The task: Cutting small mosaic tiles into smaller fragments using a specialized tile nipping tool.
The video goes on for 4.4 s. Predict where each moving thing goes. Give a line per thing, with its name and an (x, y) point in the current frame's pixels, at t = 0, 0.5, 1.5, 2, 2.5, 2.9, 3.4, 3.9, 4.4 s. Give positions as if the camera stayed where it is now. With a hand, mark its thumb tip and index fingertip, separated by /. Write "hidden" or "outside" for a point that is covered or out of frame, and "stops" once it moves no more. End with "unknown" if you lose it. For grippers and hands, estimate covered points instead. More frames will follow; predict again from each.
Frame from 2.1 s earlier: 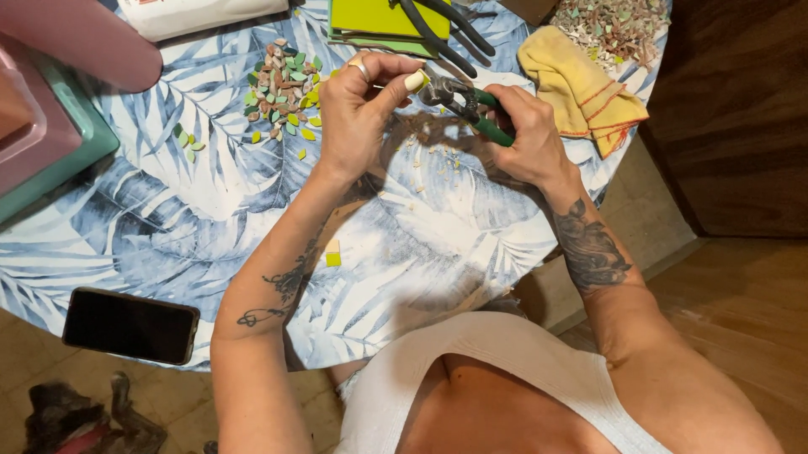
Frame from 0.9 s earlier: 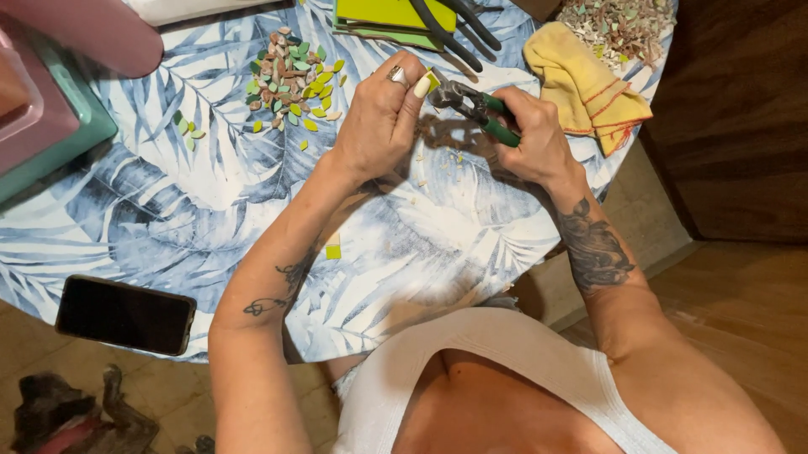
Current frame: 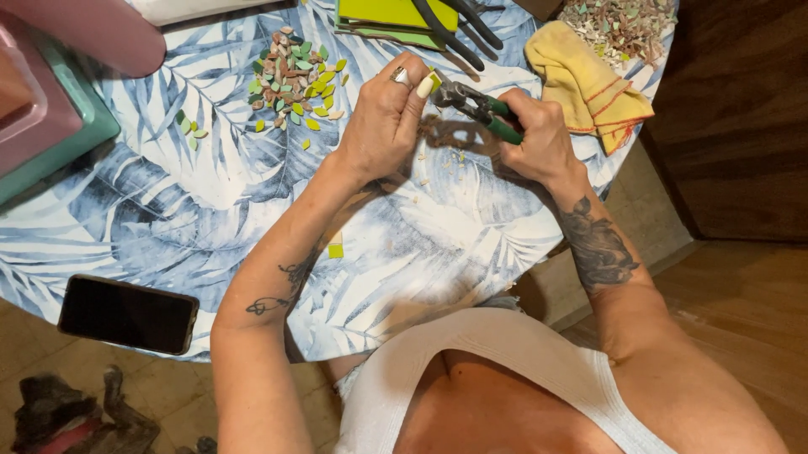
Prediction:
green-handled tile nippers: (477, 106) (473, 109) (475, 113) (468, 112) (470, 114) (467, 115) (467, 119) stops
lime green tile piece: (434, 81) (431, 88) (429, 93) (425, 94) (424, 97) (424, 100) (421, 107) (419, 112) (420, 119)
left hand: (425, 80)/(415, 100) (420, 86)/(412, 103) (418, 96)/(412, 106) (408, 98)/(408, 103) (415, 96)/(408, 107) (409, 101)/(402, 107) (398, 113)/(392, 114) (395, 118)/(396, 114) (399, 126)/(394, 119)
right hand: (501, 129)/(498, 119) (496, 135)/(488, 101) (497, 129)/(495, 126) (495, 139)/(484, 104) (500, 133)/(497, 126) (489, 138)/(484, 99) (495, 137)/(484, 117) (498, 138)/(482, 108) (491, 133)/(481, 118)

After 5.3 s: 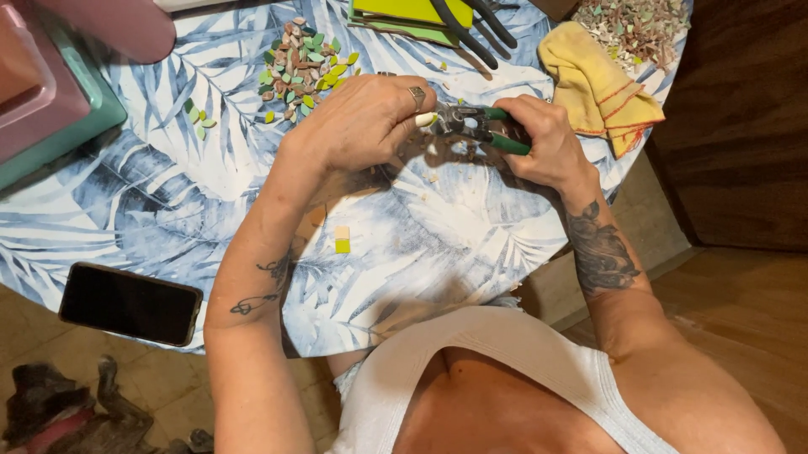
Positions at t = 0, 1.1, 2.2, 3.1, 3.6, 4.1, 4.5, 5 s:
green-handled tile nippers: (481, 124) (483, 111) (484, 108) (482, 109) (484, 108) (488, 104) (490, 100) (488, 106)
left hand: (411, 123)/(404, 118) (411, 98)/(409, 106) (348, 120)/(357, 127) (345, 112)/(349, 110) (373, 99)/(366, 100) (426, 81)/(418, 71) (440, 79)/(435, 54) (439, 79)/(437, 73)
right hand: (504, 135)/(491, 115) (504, 129)/(501, 104) (511, 133)/(504, 95) (504, 133)/(501, 98) (502, 132)/(500, 96) (513, 128)/(506, 94) (516, 123)/(509, 94) (513, 132)/(506, 93)

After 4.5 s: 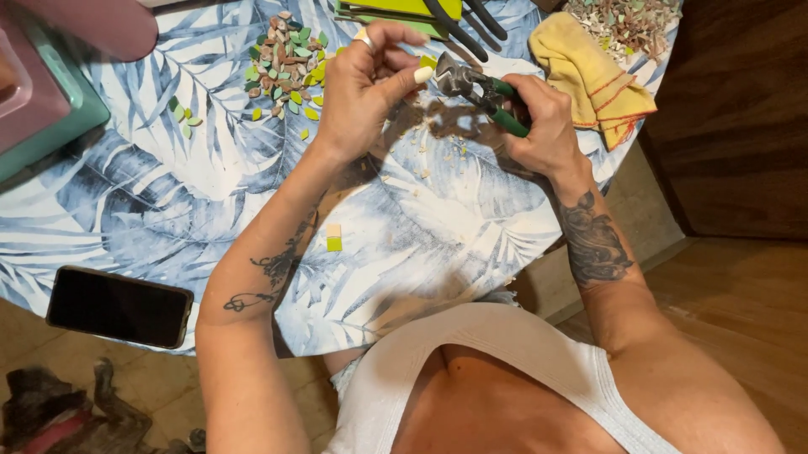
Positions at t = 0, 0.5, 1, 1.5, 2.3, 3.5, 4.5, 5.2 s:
green-handled tile nippers: (481, 92) (478, 98) (479, 99) (479, 103) (478, 105) (480, 107) (473, 111) (470, 112)
lime green tile piece: (428, 63) (432, 72) (436, 73) (433, 80) (433, 82) (433, 86) (433, 88) (426, 97)
left hand: (428, 70)/(422, 45) (427, 70)/(425, 65) (428, 70)/(426, 71) (416, 69)/(416, 76) (422, 83)/(418, 95) (423, 80)/(422, 94) (410, 96)/(411, 97) (401, 102)/(404, 99)
right hand: (507, 115)/(500, 85) (504, 124)/(497, 85) (506, 123)/(496, 84) (508, 117)/(494, 104) (503, 127)/(493, 106) (482, 120)/(498, 112) (499, 130)/(491, 113) (496, 131)/(486, 102)

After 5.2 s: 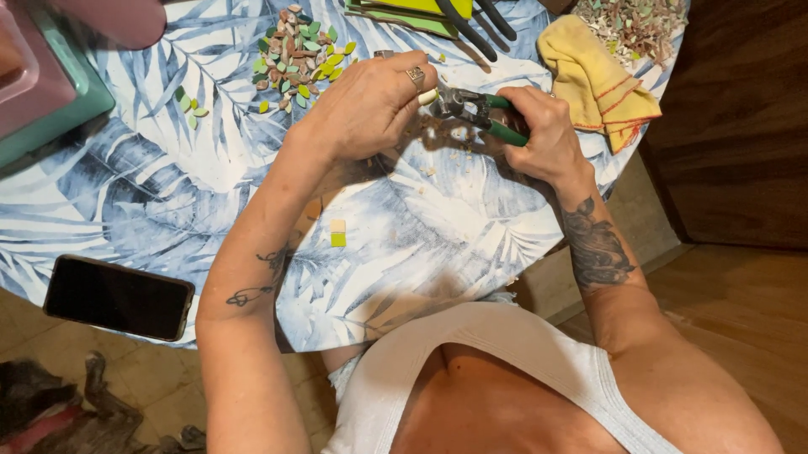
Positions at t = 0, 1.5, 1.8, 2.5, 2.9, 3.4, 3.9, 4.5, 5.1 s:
left hand: (412, 98)/(415, 95) (430, 89)/(428, 93) (434, 87)/(429, 96) (419, 97)/(419, 95) (420, 102)/(416, 97) (429, 96)/(426, 88) (424, 94)/(428, 88) (420, 96)/(421, 93) (417, 100)/(423, 95)

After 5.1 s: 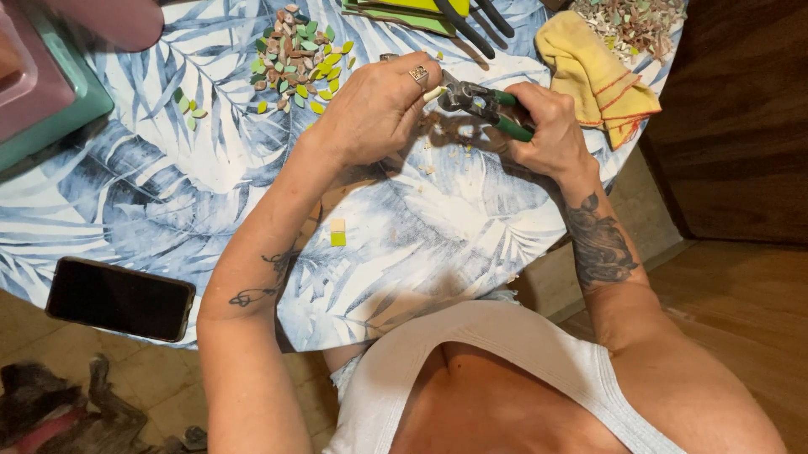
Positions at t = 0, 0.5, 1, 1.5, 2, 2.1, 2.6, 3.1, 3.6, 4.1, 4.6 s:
green-handled tile nippers: (485, 105) (485, 101) (484, 102) (485, 103) (485, 105) (485, 105) (483, 105) (484, 105) (505, 79) (503, 79) (497, 85)
left hand: (416, 98)/(421, 93) (414, 99)/(422, 91) (413, 97)/(417, 96) (413, 99)/(420, 94) (413, 100)/(420, 96) (414, 97)/(419, 98) (409, 102)/(417, 97) (410, 101)/(419, 97) (441, 88)/(446, 102) (449, 108)/(446, 105) (334, 77)/(324, 85)
right hand: (512, 126)/(501, 102) (513, 119)/(502, 101) (510, 125)/(501, 94) (512, 129)/(502, 94) (512, 129)/(501, 104) (513, 127)/(501, 105) (508, 125)/(501, 94) (513, 127)/(501, 96) (514, 105)/(511, 84) (514, 107)/(512, 78) (513, 113)/(508, 81)

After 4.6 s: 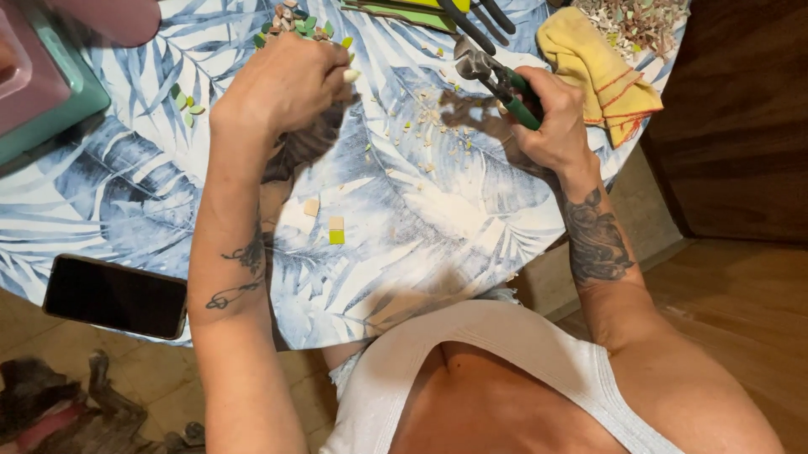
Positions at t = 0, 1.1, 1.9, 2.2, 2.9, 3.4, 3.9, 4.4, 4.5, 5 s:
green-handled tile nippers: (497, 81) (488, 94) (486, 88) (486, 84) (482, 87) (478, 87) (468, 44) (485, 51) (483, 52) (479, 55)
square green tile with beige back: (336, 223) (336, 223) (336, 223) (348, 221) (378, 216) (391, 130) outside (416, 5) (419, 9) (423, 29)
left hand: (332, 72)/(323, 80) (440, 61)/(420, 94) (323, 79)/(300, 106) (347, 235)/(352, 209) (376, 205)/(378, 199) (370, 223)/(366, 225) outside (409, 9)/outside (414, 16)/(416, 13) (423, 32)/(418, 20)
right hand: (514, 110)/(509, 77) (511, 123)/(502, 82) (517, 119)/(508, 77) (509, 111)/(505, 75) (497, 113)/(501, 79) (498, 117)/(500, 77) (490, 75)/(485, 39) (494, 83)/(494, 44) (493, 81)/(494, 47) (501, 85)/(498, 45)

